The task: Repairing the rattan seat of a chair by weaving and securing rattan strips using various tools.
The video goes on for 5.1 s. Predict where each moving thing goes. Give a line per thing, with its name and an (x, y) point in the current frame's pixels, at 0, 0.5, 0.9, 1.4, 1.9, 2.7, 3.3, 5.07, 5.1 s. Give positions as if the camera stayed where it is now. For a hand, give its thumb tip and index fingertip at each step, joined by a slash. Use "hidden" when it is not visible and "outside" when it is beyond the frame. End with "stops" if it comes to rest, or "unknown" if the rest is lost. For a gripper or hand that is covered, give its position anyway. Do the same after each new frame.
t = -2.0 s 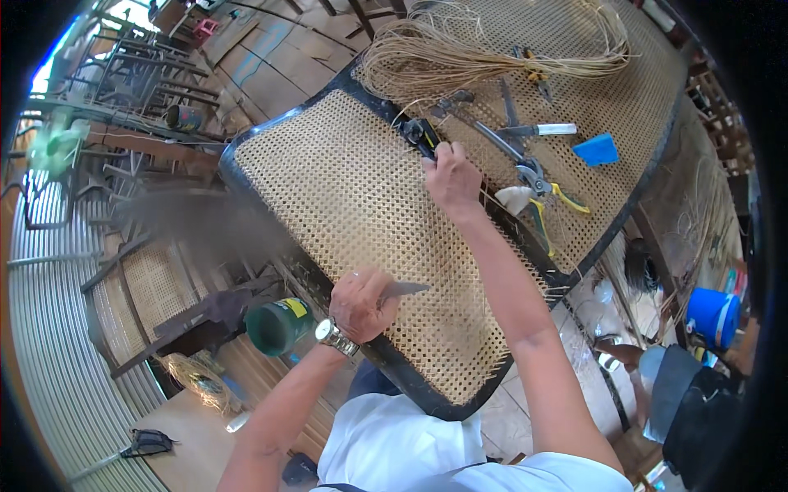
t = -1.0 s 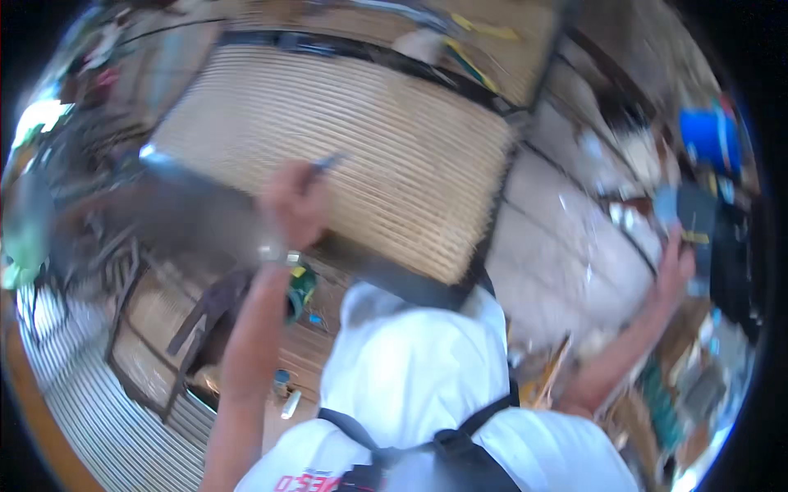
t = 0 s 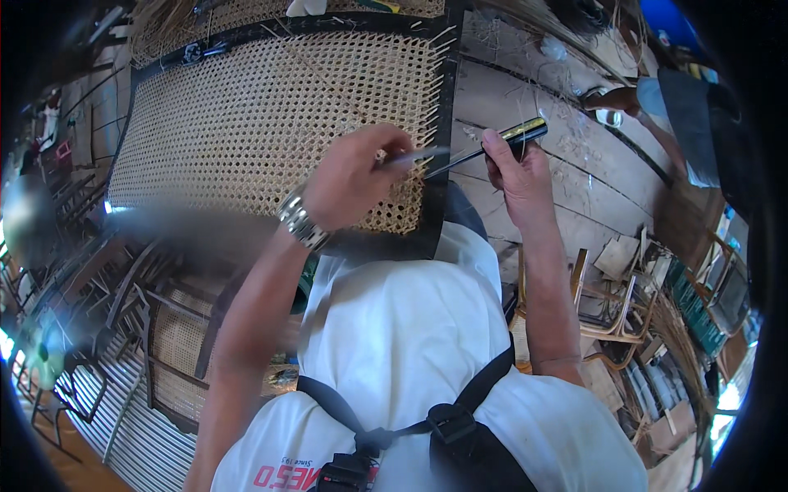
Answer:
small knife: (414, 156) (346, 140) (362, 125) (411, 190) (403, 192) (403, 195) (412, 148) (416, 202) (417, 203)
black and yellow screwdriver: (510, 137) (444, 145) (487, 129) (513, 209) (504, 208) (492, 217) (553, 204) (491, 99) (529, 95)
left hand: (412, 172)/(409, 157) (345, 157)/(329, 140) (348, 138)/(348, 129) (389, 176)/(409, 173) (377, 178)/(411, 170) (373, 182)/(407, 171) (413, 172)/(402, 156) (392, 209)/(412, 181) (391, 211)/(413, 183)
right hand: (490, 132)/(490, 146) (419, 155)/(431, 150) (445, 141)/(454, 133) (497, 195)/(488, 183) (485, 198)/(474, 183) (468, 208)/(459, 191) (530, 185)/(521, 172) (457, 117)/(462, 128) (475, 107)/(476, 121)

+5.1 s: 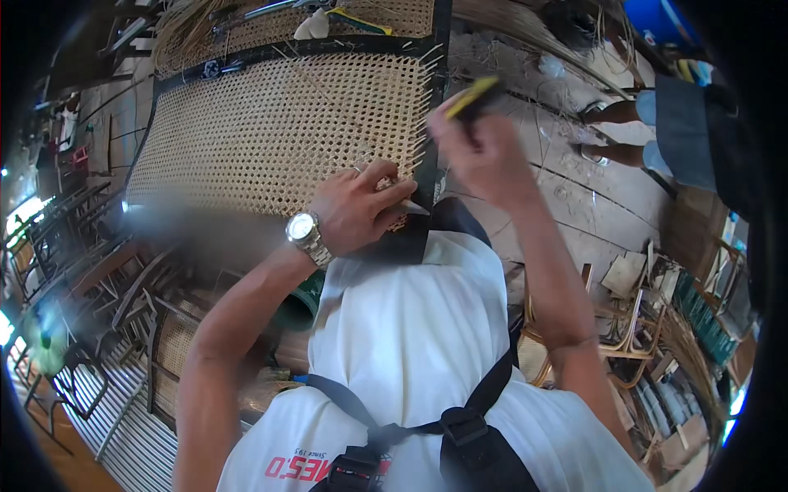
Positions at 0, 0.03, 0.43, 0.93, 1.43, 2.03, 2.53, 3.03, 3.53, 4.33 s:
small knife: (411, 207) (413, 208) (410, 205) (365, 144) (366, 143) (363, 156) (296, 210) (208, 299) (138, 396) hidden
black and yellow screwdriver: (469, 101) (502, 93) (534, 173) (473, 179) (438, 136) (350, 47) (274, 53) stops
left hand: (389, 213)/(407, 185) (388, 215)/(408, 188) (391, 196)/(409, 174) (355, 156)/(353, 138) (357, 157)/(354, 139) (347, 151)/(344, 144) outside outside (139, 453)/(155, 458) outside
right hand: (443, 121)/(449, 132) (457, 110)/(462, 125) (540, 179)/(532, 143) (499, 165)/(458, 163) (419, 149)/(427, 145) (356, 57)/(383, 61) (496, 91)/(500, 97) (500, 257)/(499, 272) (428, 312)/(428, 319) (438, 294)/(440, 301)

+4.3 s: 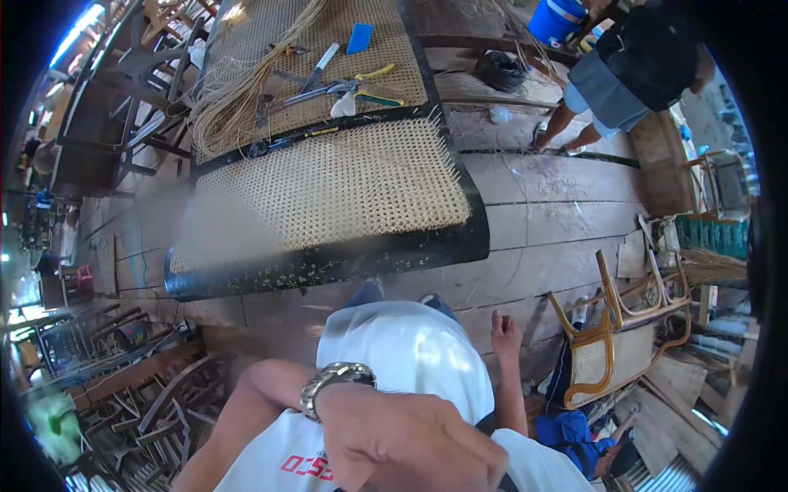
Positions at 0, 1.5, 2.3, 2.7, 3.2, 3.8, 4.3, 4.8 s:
small knife: hidden (456, 258) (437, 297) (436, 277) hidden hidden (432, 187) (420, 177)
thin rattan strip: hidden (534, 245) (485, 324) (459, 298) (501, 325) (482, 183) (462, 189) (453, 191)
left hand: outside (474, 277)/(469, 271) (457, 308)/(458, 306) (453, 302)/(453, 296) (318, 368)/(346, 365) (335, 250)/(373, 278) (459, 190)/(457, 195) (445, 182)/(445, 191)
right hand: (495, 311)/(497, 323) (469, 282)/(471, 270) (531, 308)/(530, 300) (461, 302)/(455, 310) (562, 366)/(561, 368) (492, 192)/(492, 195) (471, 192)/(470, 188) (462, 193)/(459, 198)

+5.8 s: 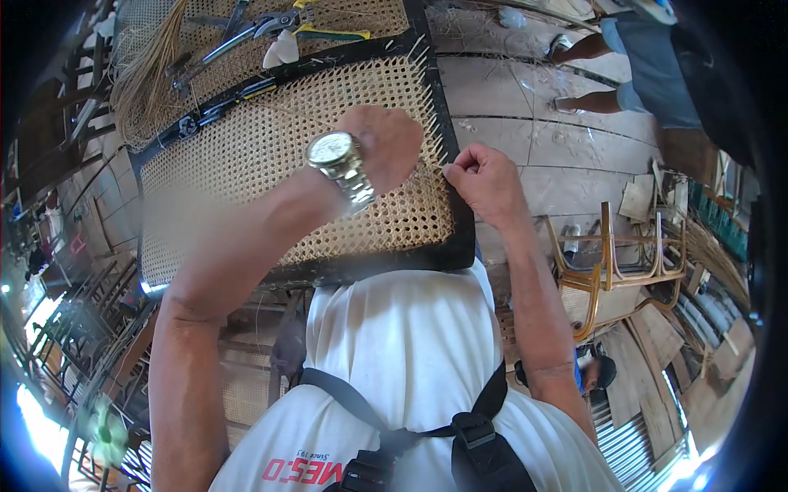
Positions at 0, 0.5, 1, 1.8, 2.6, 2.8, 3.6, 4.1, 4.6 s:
left hand: (400, 152)/(389, 151) (412, 161)/(403, 161) (419, 169)/(383, 175) (411, 163)/(388, 172) (433, 167)/(400, 168) (372, 105)/(335, 103) (407, 150)/(393, 149) (399, 165)/(390, 162) (403, 159)/(400, 157)
right hand: (452, 168)/(459, 173) (452, 167)/(458, 170) (460, 160)/(464, 160) (458, 158)/(464, 161) (453, 163)/(457, 165) (514, 215)/(516, 215) (447, 154)/(452, 157) (438, 160)/(443, 161) (452, 155)/(454, 159)

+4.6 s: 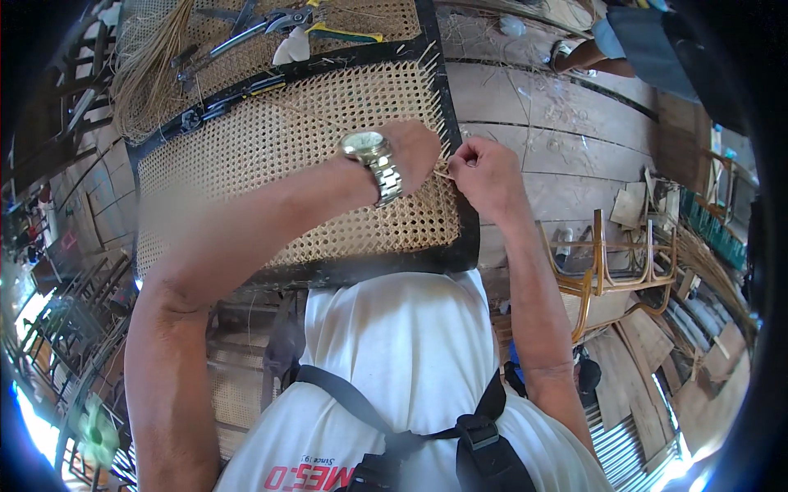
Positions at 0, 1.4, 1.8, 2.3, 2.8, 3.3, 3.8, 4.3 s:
small knife: hidden (404, 139) (396, 127) (370, 91) hidden hidden hidden (384, 106)
thin rattan strip: (442, 173) (440, 169) (451, 178) (451, 170) (430, 158) (429, 156) (408, 146) (404, 151)
left hand: (410, 162)/(407, 160) (403, 157)/(383, 143) (391, 137)/(371, 135) (371, 109)/(339, 110) (395, 151)/(375, 146) (397, 161)/(385, 161) (392, 126)/(353, 120) (389, 136)/(361, 114)
right hand: (458, 160)/(460, 164) (462, 165)/(480, 191) (503, 215)/(510, 229) (435, 133)/(433, 131) (447, 155)/(452, 160) (441, 156)/(450, 158) (425, 158)/(429, 159) (464, 166)/(474, 145)

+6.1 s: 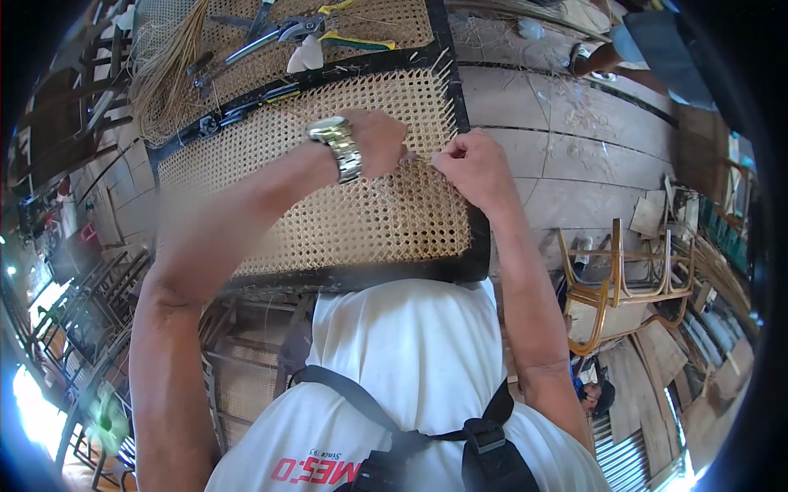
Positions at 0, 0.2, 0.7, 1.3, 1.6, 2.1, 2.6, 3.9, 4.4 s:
small knife: hidden hidden hidden hidden hidden (393, 133) (349, 86) (278, 58) (262, 44)
thin rattan strip: (422, 159) (432, 160) (435, 158) (420, 148) (407, 147) (470, 188) (408, 150) (343, 98) (359, 92)
left hand: (401, 151)/(380, 150) (390, 149)/(385, 142) (400, 148)/(384, 142) (415, 146)/(392, 163) (383, 132)/(358, 121) (397, 148)/(384, 128) (365, 106)/(349, 109) (297, 60)/(288, 65) (289, 31)/(285, 40)
right hand: (440, 158)/(452, 163) (450, 157)/(458, 162) (455, 155)/(462, 158) (434, 152)/(436, 154) (430, 163)/(432, 158) (478, 206)/(502, 211) (477, 161)/(486, 155) (374, 128)/(381, 125) (402, 137)/(404, 134)

